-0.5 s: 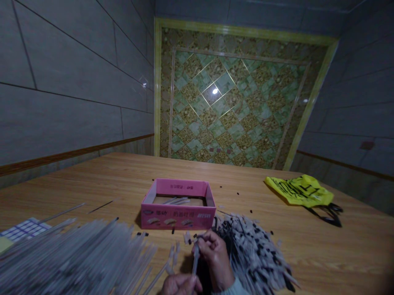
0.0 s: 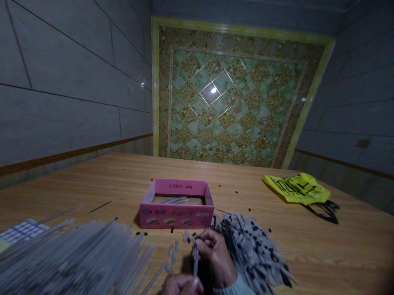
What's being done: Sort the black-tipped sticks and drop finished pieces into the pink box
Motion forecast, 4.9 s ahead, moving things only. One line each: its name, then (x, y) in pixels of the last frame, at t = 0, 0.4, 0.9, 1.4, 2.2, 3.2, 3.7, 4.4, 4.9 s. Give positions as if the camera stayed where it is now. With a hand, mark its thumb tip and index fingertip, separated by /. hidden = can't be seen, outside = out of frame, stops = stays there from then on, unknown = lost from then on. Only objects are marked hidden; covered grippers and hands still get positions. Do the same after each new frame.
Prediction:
translucent pen barrel: (196, 261) (193, 215) (177, 202) hidden hidden hidden hidden hidden hidden
translucent pen barrel: hidden hidden hidden (142, 272) (186, 273) (164, 259) (162, 260) (160, 259) (167, 260)
right hand: (196, 241)/(201, 245) (211, 215)/(213, 214) (187, 198)/(188, 195) (154, 262)/(155, 256) (180, 259)/(179, 259) (203, 274)/(200, 270) (189, 279)/(191, 271) (189, 280)/(193, 271) (183, 277)/(190, 273)

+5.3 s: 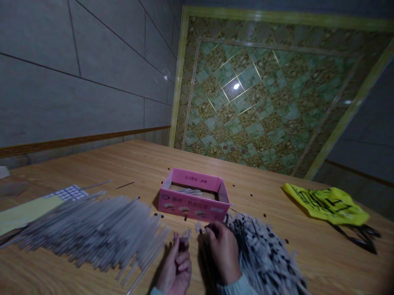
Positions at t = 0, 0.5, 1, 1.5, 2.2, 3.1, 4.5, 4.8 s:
right hand: (209, 229)/(207, 231) (205, 233)/(203, 229) (205, 231)/(202, 229) (204, 238)/(200, 230) (203, 241)/(204, 235) (202, 241)/(201, 240) (201, 241)/(200, 241) (200, 241)/(203, 253)

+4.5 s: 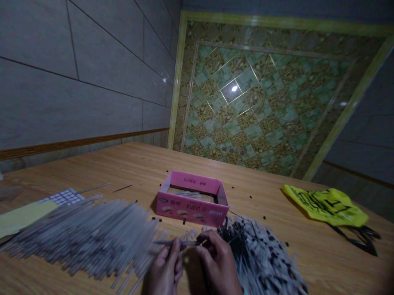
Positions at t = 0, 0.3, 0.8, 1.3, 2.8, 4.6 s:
translucent pen barrel: (177, 243) (177, 246) (175, 243) (177, 246) (174, 248) (210, 264)
left hand: (181, 240)/(182, 250) (181, 241)/(184, 250) (178, 241)/(182, 244) (181, 241)/(186, 244) (175, 238)/(181, 239) (205, 263)/(213, 280)
right hand: (199, 246)/(198, 246) (199, 245)/(201, 258) (197, 242)/(197, 257) (198, 242)/(202, 263) (188, 257)/(183, 260) (220, 240)/(217, 245)

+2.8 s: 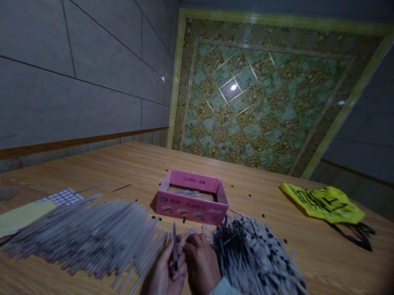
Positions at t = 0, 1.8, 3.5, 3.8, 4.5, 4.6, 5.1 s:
translucent pen barrel: (175, 247) (210, 261) hidden hidden hidden hidden hidden
translucent pen barrel: hidden hidden hidden (152, 254) (203, 249) (199, 254) (199, 254)
left hand: (175, 236)/(181, 238) (206, 260)/(214, 277) unknown
right hand: (189, 255)/(183, 258) (220, 238)/(217, 242) (147, 276)/(145, 270) (166, 252)/(166, 245) (210, 249)/(205, 245) (210, 246)/(207, 244) (202, 247)/(203, 251)

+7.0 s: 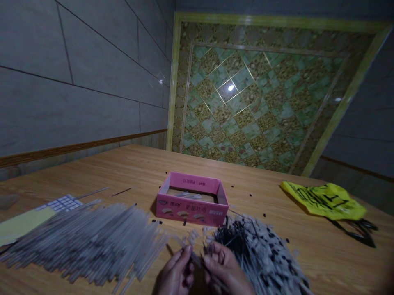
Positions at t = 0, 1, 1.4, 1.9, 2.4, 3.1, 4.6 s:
translucent pen barrel: (188, 251) (177, 244) (177, 244) (178, 244) (178, 244) (178, 244) (175, 244)
small translucent cap: hidden hidden (196, 256) (201, 248) (201, 248) (199, 250) hidden
left hand: (190, 246)/(191, 248) (174, 245)/(176, 241) (174, 246)/(176, 241) (175, 245)/(176, 241) (176, 244)/(178, 242) (181, 239)/(181, 247) (178, 237)/(179, 246)

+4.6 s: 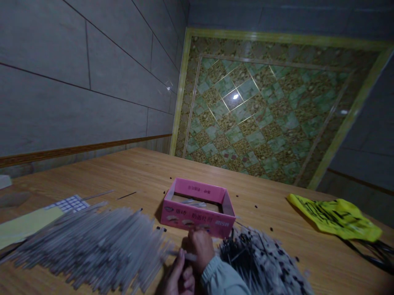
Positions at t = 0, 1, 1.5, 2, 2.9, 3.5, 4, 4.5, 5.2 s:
translucent pen barrel: (182, 255) (188, 257) (189, 258) (190, 260) (191, 263) (191, 262) (192, 262) (191, 261) (194, 259)
left hand: (186, 248)/(186, 257) (191, 254)/(189, 257) (194, 257)/(194, 266) (195, 255)/(195, 268) (201, 260)/(198, 268) (201, 261)/(198, 267) (201, 259)/(199, 265) (200, 258)/(198, 267) (200, 258)/(202, 264)
right hand: (191, 240)/(188, 240) (219, 271)/(213, 264) (219, 271)/(214, 264) (214, 274)/(214, 269) (218, 274)/(212, 276) (218, 271)/(215, 285) (218, 271)/(215, 291) (220, 268)/(214, 285) (214, 266)/(211, 262)

